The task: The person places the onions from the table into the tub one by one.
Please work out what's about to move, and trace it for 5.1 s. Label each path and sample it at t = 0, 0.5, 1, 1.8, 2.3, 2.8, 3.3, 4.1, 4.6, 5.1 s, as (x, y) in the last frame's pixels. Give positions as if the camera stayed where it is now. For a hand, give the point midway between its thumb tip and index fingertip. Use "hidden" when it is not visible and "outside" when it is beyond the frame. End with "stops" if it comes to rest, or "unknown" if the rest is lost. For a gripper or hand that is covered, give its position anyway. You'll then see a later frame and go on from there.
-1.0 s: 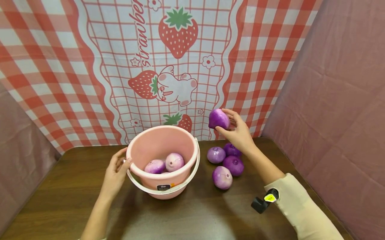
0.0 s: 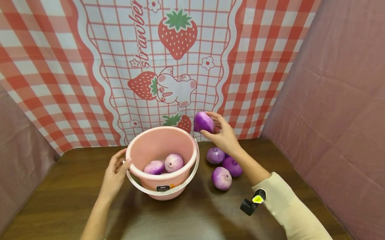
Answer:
purple and white onion: (204, 123) (199, 124) (193, 126) (182, 130) (176, 132) (171, 134) (166, 135) (161, 150) (179, 164) (179, 164)
right hand: (207, 122) (202, 123) (197, 124) (184, 129) (178, 132) (173, 133) (168, 135) (166, 133) (171, 132) (178, 130)

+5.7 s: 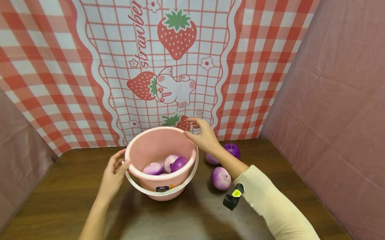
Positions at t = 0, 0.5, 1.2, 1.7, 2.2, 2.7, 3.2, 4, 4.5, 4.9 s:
right hand: (189, 126) (201, 126) (220, 128) (228, 134) (233, 142) (237, 152) (237, 157) (234, 160) (236, 159) (238, 155)

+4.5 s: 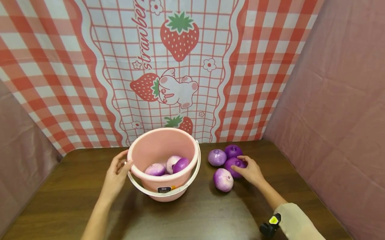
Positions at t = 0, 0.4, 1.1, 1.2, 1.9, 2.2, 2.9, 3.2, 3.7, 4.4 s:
large purple onion: (235, 167) (238, 163) (238, 155) (238, 154) (232, 148) (229, 145) (223, 140) (220, 138) (215, 135) (207, 133)
right hand: (238, 161) (241, 157) (242, 149) (241, 148) (235, 142) (232, 139) (225, 134) (222, 132) (217, 129) (209, 127)

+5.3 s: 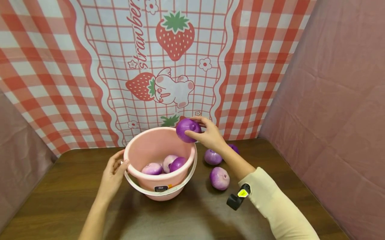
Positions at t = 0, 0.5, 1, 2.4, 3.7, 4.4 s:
large purple onion: (188, 131) (182, 132) (176, 134) (166, 137) (159, 140) (158, 154)
right hand: (192, 125) (185, 127) (180, 128) (169, 132) (161, 134) (160, 137)

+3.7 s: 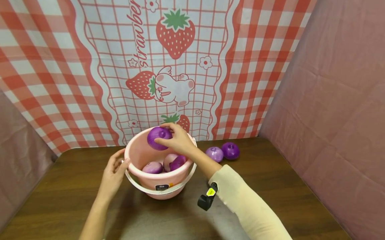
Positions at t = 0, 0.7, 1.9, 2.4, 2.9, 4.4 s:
large purple onion: (159, 139) (158, 153) stops
right hand: (162, 133) (160, 136) (176, 125) (190, 122) (202, 122) (219, 128)

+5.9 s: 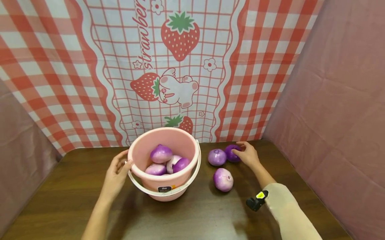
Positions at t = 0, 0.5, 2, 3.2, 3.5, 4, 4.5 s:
dark purple onion: (233, 153) (233, 153) (234, 152) (240, 147) (238, 145) (236, 140) (234, 136)
right hand: (238, 146) (238, 150) (238, 151) (244, 146) (242, 143) (239, 139) (237, 135)

